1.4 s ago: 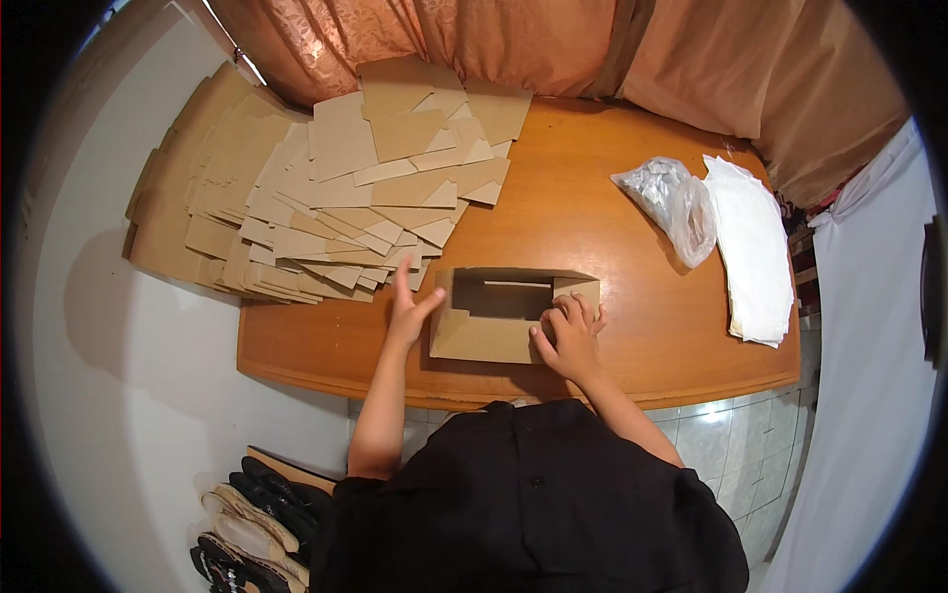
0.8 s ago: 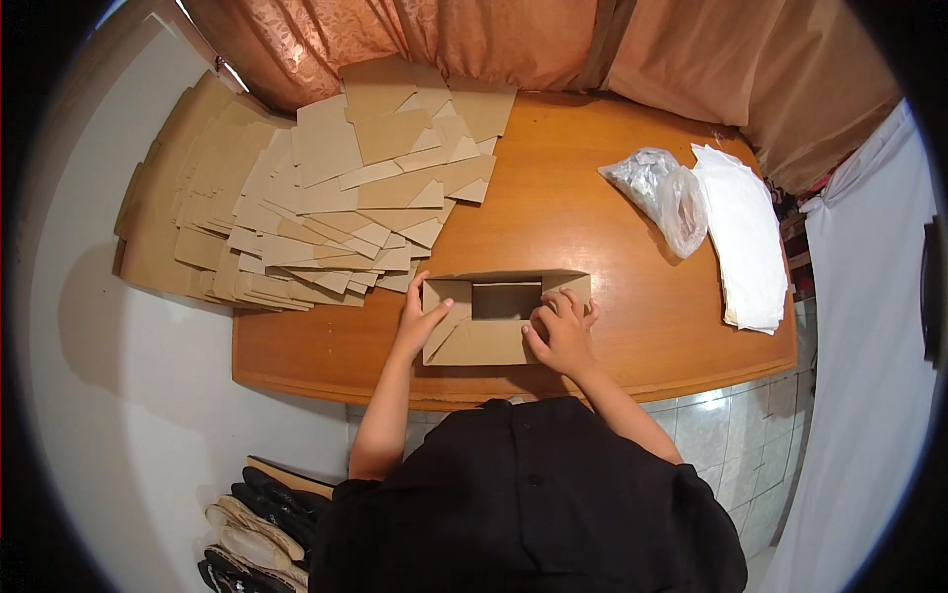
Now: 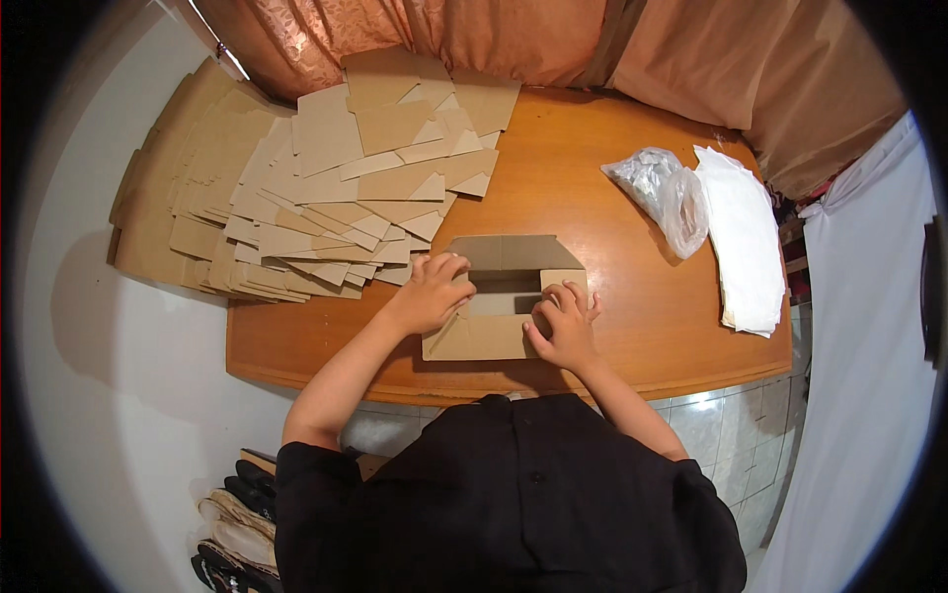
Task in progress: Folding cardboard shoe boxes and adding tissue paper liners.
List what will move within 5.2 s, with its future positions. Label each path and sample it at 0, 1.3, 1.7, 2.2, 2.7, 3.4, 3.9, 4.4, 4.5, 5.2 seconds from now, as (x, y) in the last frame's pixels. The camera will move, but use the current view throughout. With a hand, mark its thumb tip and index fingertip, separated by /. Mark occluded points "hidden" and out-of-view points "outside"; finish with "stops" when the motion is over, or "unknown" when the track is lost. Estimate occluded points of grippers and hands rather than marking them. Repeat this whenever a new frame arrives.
brown cardboard shoe box: (504, 308) (508, 311) (505, 310) (521, 254) (527, 313) (530, 301) (530, 300) (528, 301) (532, 303) (586, 282)
left hand: (464, 301)/(466, 296) (467, 292)/(462, 270) (471, 300)/(445, 251) (380, 242)/(418, 236) (452, 329)/(440, 297) (447, 326)/(452, 299) (450, 325)/(456, 297) (555, 360)/(574, 343) (556, 369)/(574, 354) (502, 334)/(519, 318)
right hand: (530, 328)/(540, 316) (568, 296)/(588, 259) (553, 298)/(581, 261) (657, 249)/(620, 253) (605, 336)/(606, 319) (478, 338)/(464, 315) (490, 345)/(470, 334) (613, 357)/(612, 343) (593, 381)/(595, 367) (608, 368)/(612, 359)

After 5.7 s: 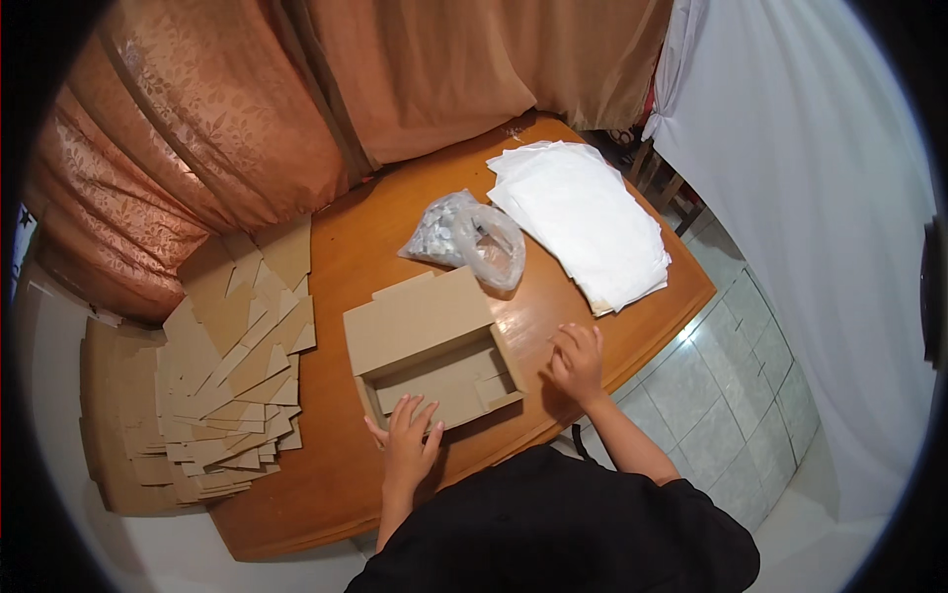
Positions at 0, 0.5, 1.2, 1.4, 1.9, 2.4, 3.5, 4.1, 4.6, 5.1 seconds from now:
white tissue paper sheet: (582, 219) (584, 217) (600, 262) (641, 309) (466, 336) (422, 369) (449, 383) (448, 388) (452, 393) (445, 385)
left hand: (442, 427)/(437, 408) (536, 379)/(532, 358) (592, 330)/(602, 305) (604, 321)/(617, 308) (384, 362)/(378, 357) (351, 341)/(342, 342) (465, 387)/(477, 363) (467, 415)/(493, 403) (459, 405)/(471, 389) (444, 429)/(442, 424)
right hand: (559, 352)/(556, 341) (589, 297)/(595, 283) (622, 328)/(622, 321) (688, 325)/(720, 307) (561, 345)/(556, 337) (486, 355)/(495, 353) (526, 404)/(535, 369) (502, 417)/(496, 411) (507, 347)/(502, 338) (486, 254)/(488, 252)

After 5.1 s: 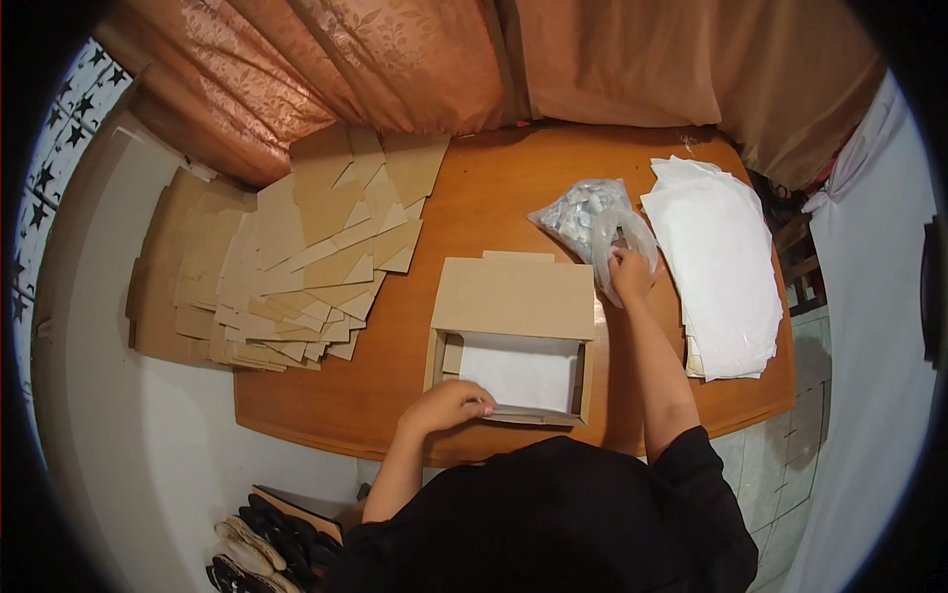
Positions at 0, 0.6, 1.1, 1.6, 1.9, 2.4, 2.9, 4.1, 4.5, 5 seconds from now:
brown cardboard shoe box: (511, 341) (511, 341) (511, 341) (511, 341) (511, 341) (511, 341) (511, 341) (511, 341) (509, 331) (497, 361)
small silica gel packet: hidden (647, 264) (611, 302) (592, 341) (590, 353) (556, 368) (515, 364) (496, 377) (496, 377) hidden
left hand: (492, 413)/(492, 405) (509, 375)/(513, 331) (508, 334)/(508, 325) (505, 334)/(507, 319) (498, 331)/(502, 323) (498, 375)/(500, 372) (491, 376)/(494, 367) (483, 372)/(480, 370) (485, 381)/(484, 370) (455, 411)/(449, 398)
right hand: (613, 255)/(616, 253) (658, 267)/(660, 267) (631, 296)/(634, 295) (613, 330)/(615, 328) (610, 342)/(611, 341) (574, 356)/(577, 354) (529, 352)/(533, 350) (541, 326)/(557, 298) (578, 309)/(590, 283) (575, 365)/(571, 349)

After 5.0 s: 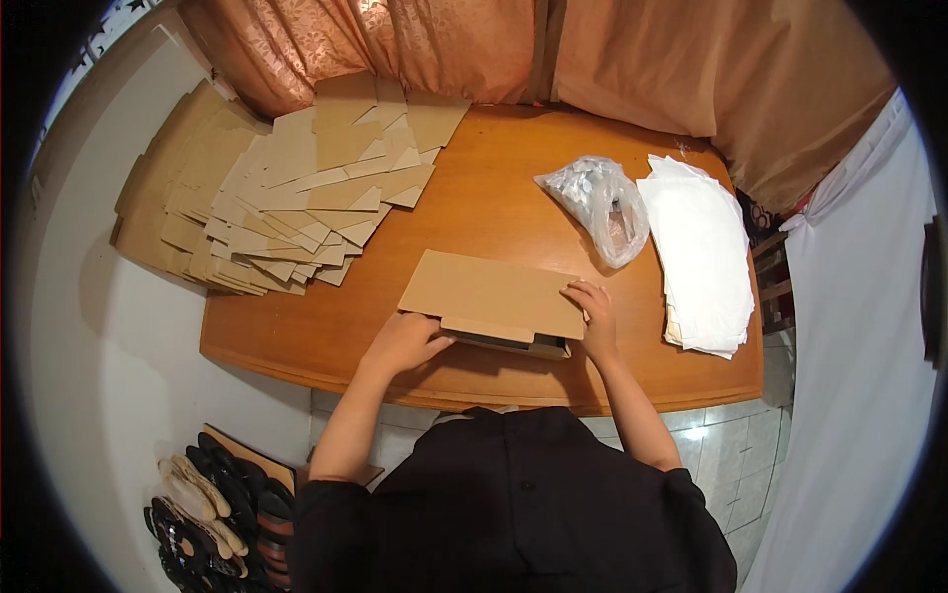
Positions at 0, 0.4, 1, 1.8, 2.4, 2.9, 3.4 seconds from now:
brown cardboard shoe box: (492, 299) (489, 301) (493, 297) (497, 292) (477, 330) (324, 534) hidden
left hand: (447, 341)/(441, 329) (438, 342)/(395, 301) (455, 332)/(421, 298) (452, 336)/(418, 309) (470, 409)/(444, 380) outside unknown
right hand: (568, 309)/(566, 292) (531, 363)/(545, 312) (521, 348)/(542, 306) (567, 293)/(579, 264) (534, 409)/(538, 371) (407, 590)/(373, 565) unknown

